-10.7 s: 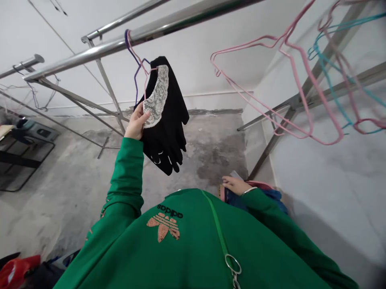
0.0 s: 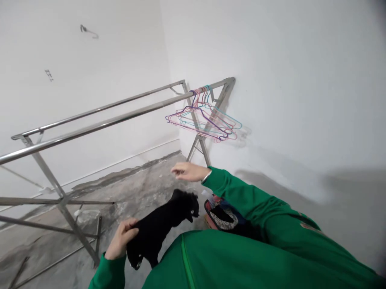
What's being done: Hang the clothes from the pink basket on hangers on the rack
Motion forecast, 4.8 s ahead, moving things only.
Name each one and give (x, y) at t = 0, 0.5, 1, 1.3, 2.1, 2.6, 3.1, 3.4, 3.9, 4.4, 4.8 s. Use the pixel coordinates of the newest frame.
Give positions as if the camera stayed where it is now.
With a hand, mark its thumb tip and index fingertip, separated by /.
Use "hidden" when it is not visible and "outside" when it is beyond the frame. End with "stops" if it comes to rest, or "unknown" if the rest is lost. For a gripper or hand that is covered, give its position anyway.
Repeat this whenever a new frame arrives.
black studded top: (158, 226) (155, 228) (147, 229) (152, 227) (144, 230) (135, 214) (149, 215) (149, 209) (148, 199) (160, 206) (144, 217)
purple hanger: (196, 122) (192, 114) (187, 116) (189, 116) (175, 175) (151, 222) (146, 214) (148, 199) (152, 186) (156, 187) (153, 180)
left hand: (140, 228)/(142, 227) (140, 218)/(142, 224) (134, 216)/(134, 222) (134, 217)/(135, 222) (125, 205)/(126, 207) (128, 192)/(130, 190) (108, 212)/(114, 200) (102, 221)/(112, 209) (140, 207)/(132, 200) (146, 194)/(145, 190) (132, 184)/(133, 187)
right hand: (176, 168)/(173, 166) (205, 117)/(205, 116) (195, 117)/(201, 112) (203, 112)/(203, 111) (184, 167)/(185, 166) (159, 205)/(161, 206) (152, 192)/(154, 194) (154, 182)/(156, 184) (155, 177)/(155, 179) (154, 181)/(156, 183) (183, 172)/(181, 170)

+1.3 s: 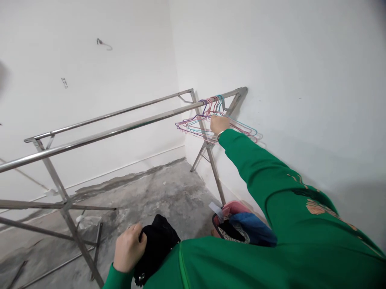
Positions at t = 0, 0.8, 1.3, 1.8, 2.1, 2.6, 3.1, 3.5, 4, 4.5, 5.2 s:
black studded top: (157, 245) (148, 248) (140, 229) (154, 230) (155, 223) (154, 212) (166, 221) (149, 233) (147, 224) (164, 228) (151, 213)
purple hanger: (199, 125) (184, 188) (158, 242) (153, 231) (154, 213) (159, 198) (163, 200) (160, 192) (171, 195) (161, 211) (149, 195)
left hand: (139, 231)/(139, 238) (130, 218)/(130, 220) (133, 204)/(136, 202) (111, 224)/(118, 211) (105, 234)/(115, 220) (145, 221)/(137, 212) (151, 206)/(151, 201) (138, 195)/(138, 198) (145, 197)/(146, 198) (138, 216)/(140, 210) (133, 201)/(133, 194)
right hand: (213, 121)/(213, 120) (194, 179)/(193, 178) (166, 221)/(168, 222) (159, 206)/(161, 207) (161, 194)/(162, 196) (162, 188)/(162, 190) (161, 192)/(163, 194) (192, 184)/(190, 181) (158, 216)/(157, 211) (187, 190)/(181, 186) (184, 219)/(181, 213)

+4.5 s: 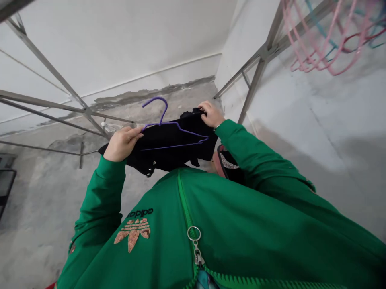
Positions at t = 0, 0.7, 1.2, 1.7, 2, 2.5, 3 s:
black studded top: (169, 146) (156, 132) (158, 134) (170, 134) (171, 131) (168, 133) (165, 137)
purple hanger: (166, 132) (154, 114) (157, 119) (163, 111) (157, 114) (164, 110) (167, 111)
left hand: (141, 134)/(144, 128) (135, 118)/(135, 110) (135, 123)/(135, 114) (122, 135)/(114, 124) (139, 127)/(121, 115) (122, 128)/(115, 121) (103, 132)/(108, 130)
right hand: (202, 115)/(196, 110) (190, 142)/(189, 137) (193, 120)/(189, 119) (200, 113)/(198, 114) (195, 116)/(194, 117) (201, 116)/(199, 118) (204, 118)/(202, 120)

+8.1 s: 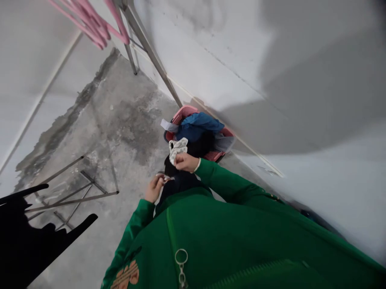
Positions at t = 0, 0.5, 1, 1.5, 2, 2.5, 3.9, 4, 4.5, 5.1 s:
black top with white lace collar: (181, 157) (129, 199) outside outside outside (28, 284) (74, 278) (77, 277) (77, 268) (71, 267)
right hand: (173, 169)/(173, 165) (162, 247)/(154, 234) outside outside outside outside outside unknown

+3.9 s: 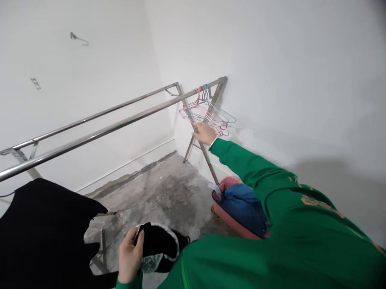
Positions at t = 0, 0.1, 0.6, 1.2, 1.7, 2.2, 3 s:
black top with white lace collar: (158, 246) (159, 250) (165, 235) (177, 214) (170, 205) (195, 195) (180, 207)
light pink hanger: (198, 115) (198, 115) (201, 113) (208, 150) (214, 178) (198, 177) (197, 177)
left hand: (144, 229)/(144, 230) (143, 228)/(142, 227) (148, 222)/(145, 223) (155, 198)/(155, 196) (151, 183)/(150, 187) (182, 181)/(181, 182) (177, 186)/(175, 187)
right hand: (192, 135)/(192, 131) (203, 128)/(207, 121) (215, 120)/(215, 121) (208, 148)/(205, 144) (216, 176)/(211, 179) (193, 174)/(191, 181) (187, 193)/(182, 189)

